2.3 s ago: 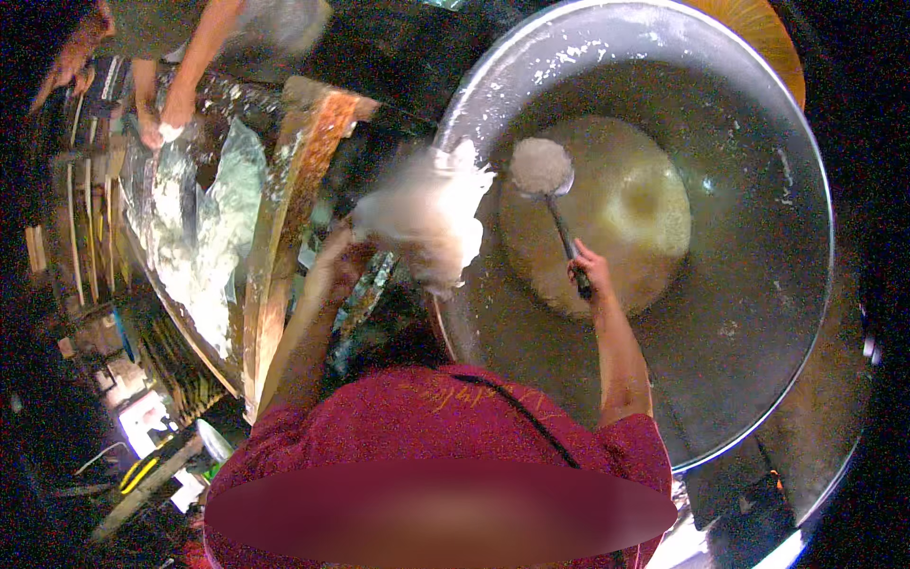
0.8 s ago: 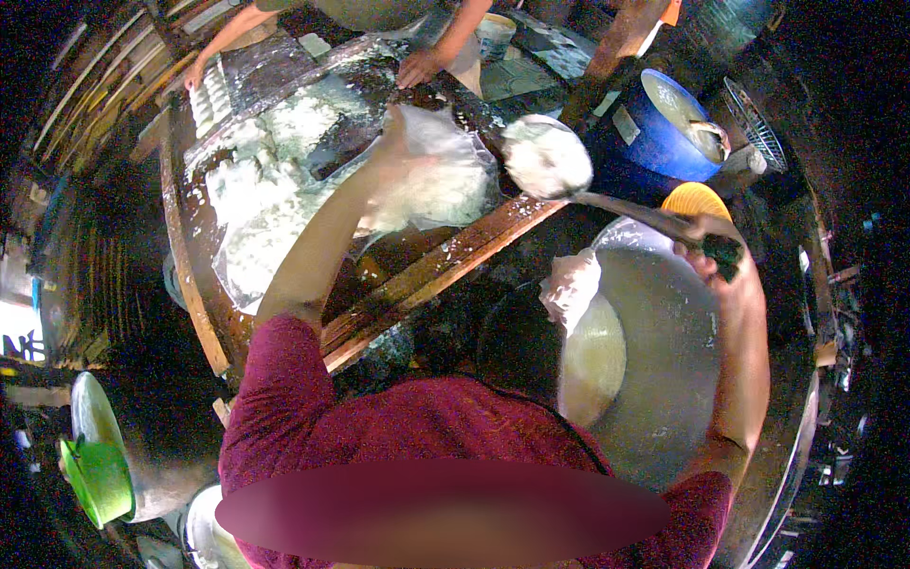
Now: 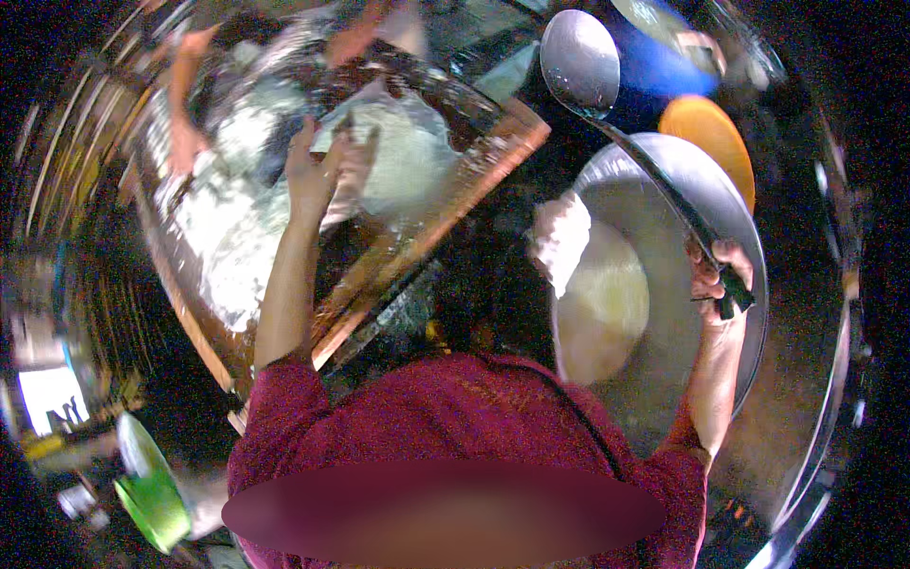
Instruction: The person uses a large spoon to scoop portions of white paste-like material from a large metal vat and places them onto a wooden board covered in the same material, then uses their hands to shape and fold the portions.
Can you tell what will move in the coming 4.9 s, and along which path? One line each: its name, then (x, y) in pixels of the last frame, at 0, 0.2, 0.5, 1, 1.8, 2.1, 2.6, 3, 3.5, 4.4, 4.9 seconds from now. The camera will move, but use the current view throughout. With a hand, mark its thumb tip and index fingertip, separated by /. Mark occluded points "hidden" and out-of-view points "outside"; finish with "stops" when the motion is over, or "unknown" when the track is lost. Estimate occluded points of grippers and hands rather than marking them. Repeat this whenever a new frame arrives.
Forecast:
large metal ladle with black grip: (626, 142) (656, 262) (609, 350) (583, 381) (611, 267) (602, 313) (604, 359) (619, 361) (652, 341) (477, 188) (523, 111)
thin white square cloth: hidden hidden hidden hidden (508, 241) (528, 232) (554, 229) (658, 249) (595, 298) (363, 190) (355, 161)
left hand: (342, 142)/(309, 122) (502, 216)/(498, 185) (492, 226)/(494, 228) (464, 223)/(457, 222) (492, 231)/(493, 228) (501, 225)/(503, 217) (576, 245)/(591, 213) (644, 318)/(659, 305) (618, 326)/(630, 321) (338, 258)/(287, 205) (317, 251)/(276, 215)
right hand: (721, 250)/(690, 226) (671, 326)/(670, 304) (611, 377)/(611, 367) (575, 389)/(576, 390) (623, 311)/(620, 297) (625, 344)/(616, 338) (617, 388)/(614, 391) (642, 387)/(634, 390) (682, 369)/(677, 374) (613, 174)/(576, 164) (613, 193)/(597, 142)

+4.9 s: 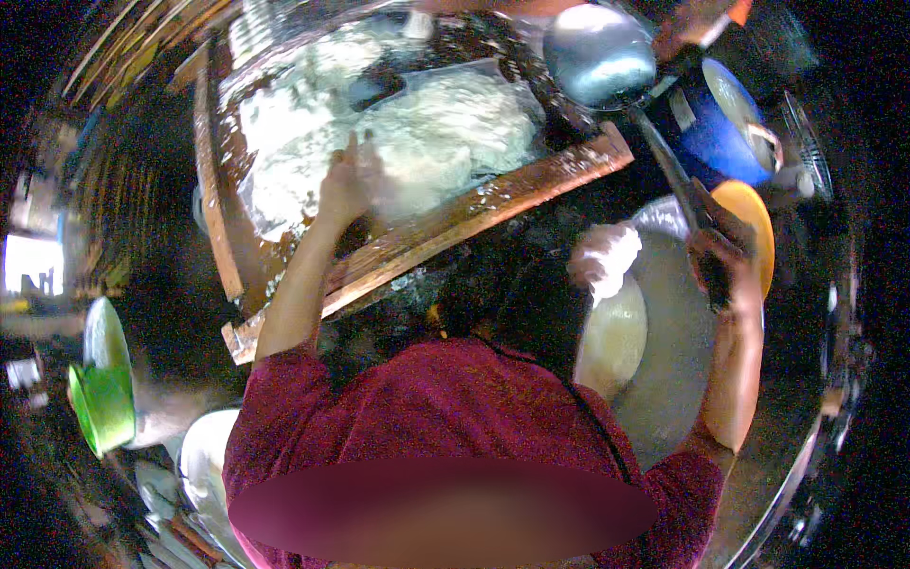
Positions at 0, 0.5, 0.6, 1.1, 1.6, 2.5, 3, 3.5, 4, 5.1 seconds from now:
large metal ladle with black grip: (650, 139) (655, 385) (624, 401) (577, 388) (621, 326) (610, 393) (714, 336) (516, 198) (611, 121) (617, 381)
thin white square cloth: hidden hidden hidden hidden (546, 246) (601, 364) (574, 152) (395, 182) (411, 146) (411, 146)
left hand: (388, 189)/(360, 138) (553, 240)/(549, 223) (543, 230)/(541, 229) (526, 215)/(522, 221) (546, 228)/(544, 226) (596, 367)/(604, 369) (567, 217)/(577, 117) (369, 235)/(309, 181) (352, 233)/(311, 191) (530, 199)/(520, 206)
right hand: (702, 234)/(693, 190) (643, 402)/(645, 401) (613, 405)/(612, 406) (569, 389)/(567, 391) (611, 357)/(614, 348) (624, 414)/(620, 418) (746, 391)/(740, 380) (630, 233)/(606, 205) (681, 227)/(675, 175) (622, 383)/(619, 384)

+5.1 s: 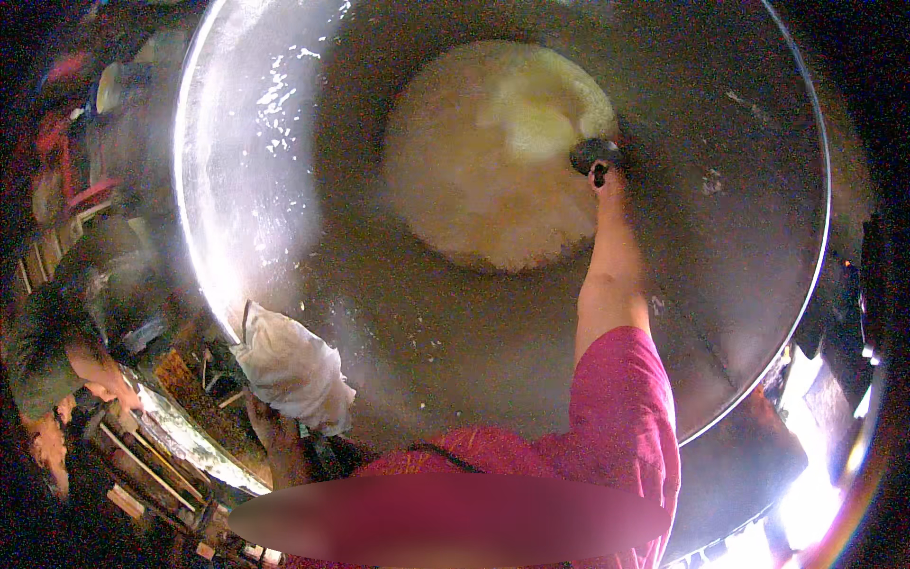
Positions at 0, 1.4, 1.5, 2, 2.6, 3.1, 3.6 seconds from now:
large metal ladle with black grip: (597, 162) (488, 364) (494, 376) (523, 371) (400, 460) (235, 472) (228, 522)
thin white square cloth: hidden (311, 337) (310, 322) (317, 315) (216, 438) (271, 459) (273, 456)
left hand: (247, 393)/(261, 373) (271, 405)/(262, 388) (284, 409)/(281, 388) (305, 432)/(290, 417) (230, 538)/(174, 525) (301, 502)/(285, 515) (297, 495)/(279, 510)
right hand: (605, 157)/(603, 161) (524, 380)/(526, 381) (534, 395)/(533, 394) (569, 395)/(570, 392) outside/(526, 517) (231, 514)/(204, 494) (233, 527)/(220, 522)

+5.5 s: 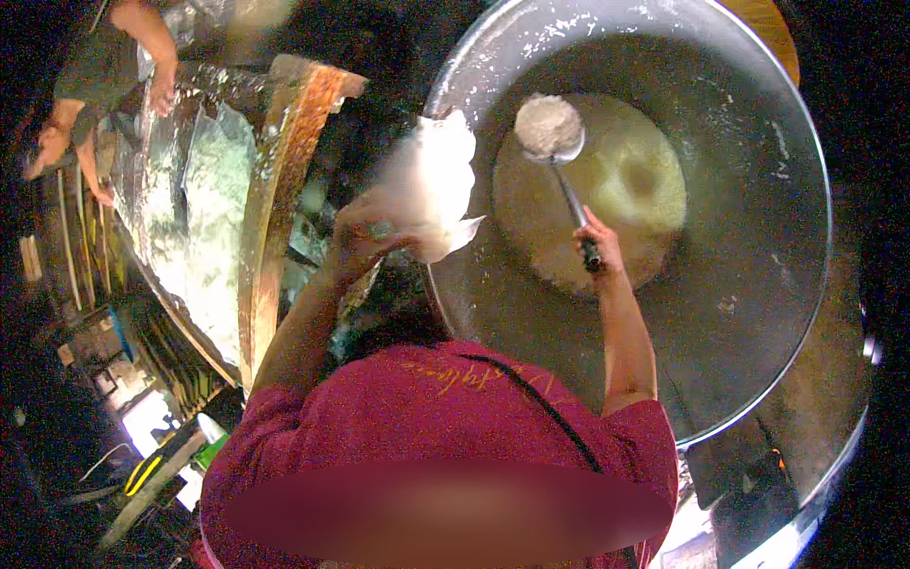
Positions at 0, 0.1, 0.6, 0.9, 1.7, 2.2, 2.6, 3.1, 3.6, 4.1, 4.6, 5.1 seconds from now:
large metal ladle with black grip: (563, 182) (544, 214) (541, 304) (559, 320) (421, 207) (194, 295) (247, 124) (547, 282) (574, 248) hidden hidden hidden
thin white square cloth: (419, 192) (407, 215) (351, 245) (320, 362) (137, 309) (177, 320) (171, 316) (180, 304) (163, 340) (179, 294) (172, 304) (176, 334)
left hand: (414, 232)/(409, 219) (417, 241)/(417, 230) (380, 199)/(385, 172) (425, 293)/(464, 244) (228, 247)/(163, 236) (248, 280)/(192, 285) (229, 288)/(198, 287) (227, 292)/(213, 283) (222, 297)/(201, 288) (225, 271)/(220, 260) (220, 286)/(209, 274) (259, 308)/(250, 302)
right hand: (583, 228)/(584, 208) (569, 262)/(573, 236) (562, 338)/(557, 334) (579, 357)/(578, 352) (590, 421)/(620, 243) (178, 317)/(198, 268) (377, 303)/(391, 208) (556, 253)/(530, 264) (585, 207)/(592, 209) (261, 202)/(268, 187) (211, 216)/(210, 211) (229, 271)/(218, 269)

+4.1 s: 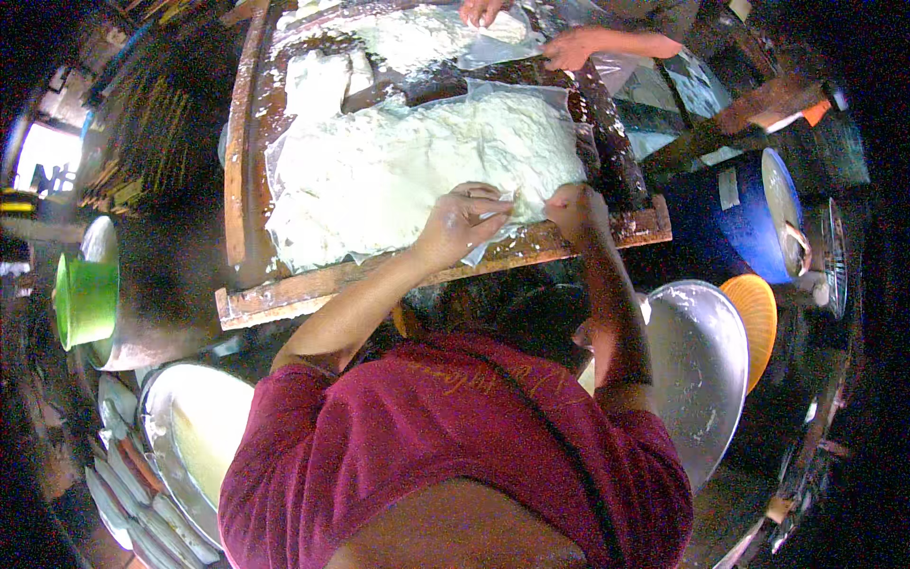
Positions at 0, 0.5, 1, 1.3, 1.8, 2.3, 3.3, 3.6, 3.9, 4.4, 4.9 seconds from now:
thin white square cloth: (348, 206) (348, 206) (348, 206) (348, 206) (348, 206) (348, 206) (348, 206) (348, 206) (348, 206) (327, 214) (344, 230)
thin white square cloth: (512, 192) (491, 178) (461, 202) (486, 185) (450, 71) (424, 94) (328, 72) (310, 59) (299, 62) stops
left hand: (500, 215)/(507, 203) (495, 222)/(502, 202) (457, 263)/(461, 252) (487, 165)/(486, 151) (472, 32)/(485, 16) (407, 61)/(402, 45) (296, 87)/(285, 68) (272, 168)/(270, 160) (282, 211)/(278, 206) (281, 206)/(278, 205) (302, 221)/(302, 216)
right hand: (549, 211)/(560, 210) (484, 142)/(481, 136) (477, 207)/(472, 193) (489, 153)/(492, 141) (462, 64)/(466, 48) (459, 90)/(451, 86) (338, 53)/(333, 51) (328, 56)/(326, 55) (358, 191)/(359, 190) (319, 256)/(320, 252) (382, 214)/(395, 207)

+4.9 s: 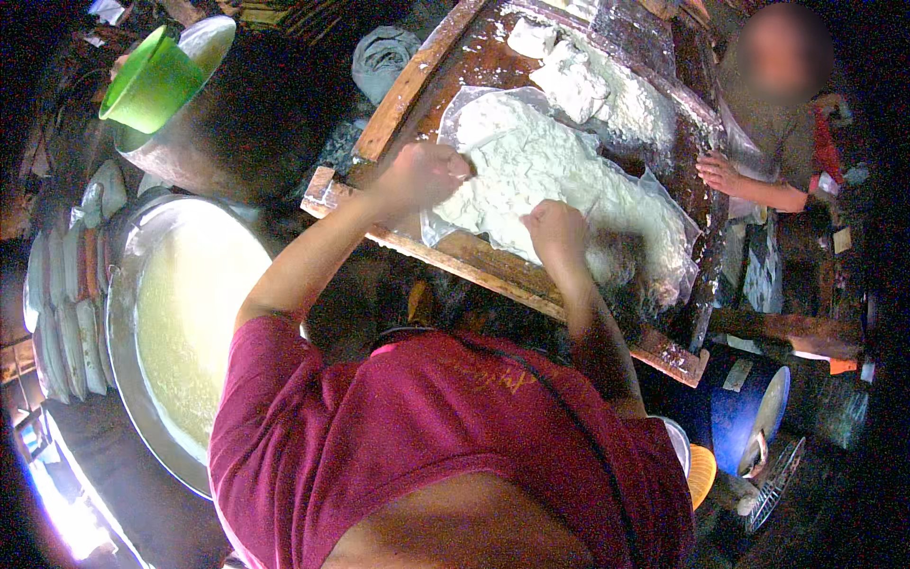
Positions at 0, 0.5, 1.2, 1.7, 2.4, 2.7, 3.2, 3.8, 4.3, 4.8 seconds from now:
thin white square cloth: hidden hidden hidden hidden hidden (534, 205) (545, 221) (531, 224) (538, 220) (542, 217)
thin white square cloth: (483, 206) (486, 173) (464, 184) (443, 137) (511, 46) (499, 35) stops
left hand: (460, 171)/(461, 167) (485, 222)/(493, 200) (428, 235)/(433, 226) (465, 106)/(477, 94) (448, 124)/(452, 101) (492, 170)/(502, 157) (503, 175)/(505, 166) (508, 173)/(509, 165) (488, 251)/(497, 241) (490, 254)/(501, 249)
right hand: (526, 220)/(537, 222) (510, 137)/(509, 133) (473, 190)/(466, 185) (456, 132)/(449, 121) (519, 49)/(518, 37) (581, 116)/(583, 111) (573, 280)/(579, 280) (519, 211)/(515, 205) (578, 182)/(582, 182) (569, 191)/(579, 193)

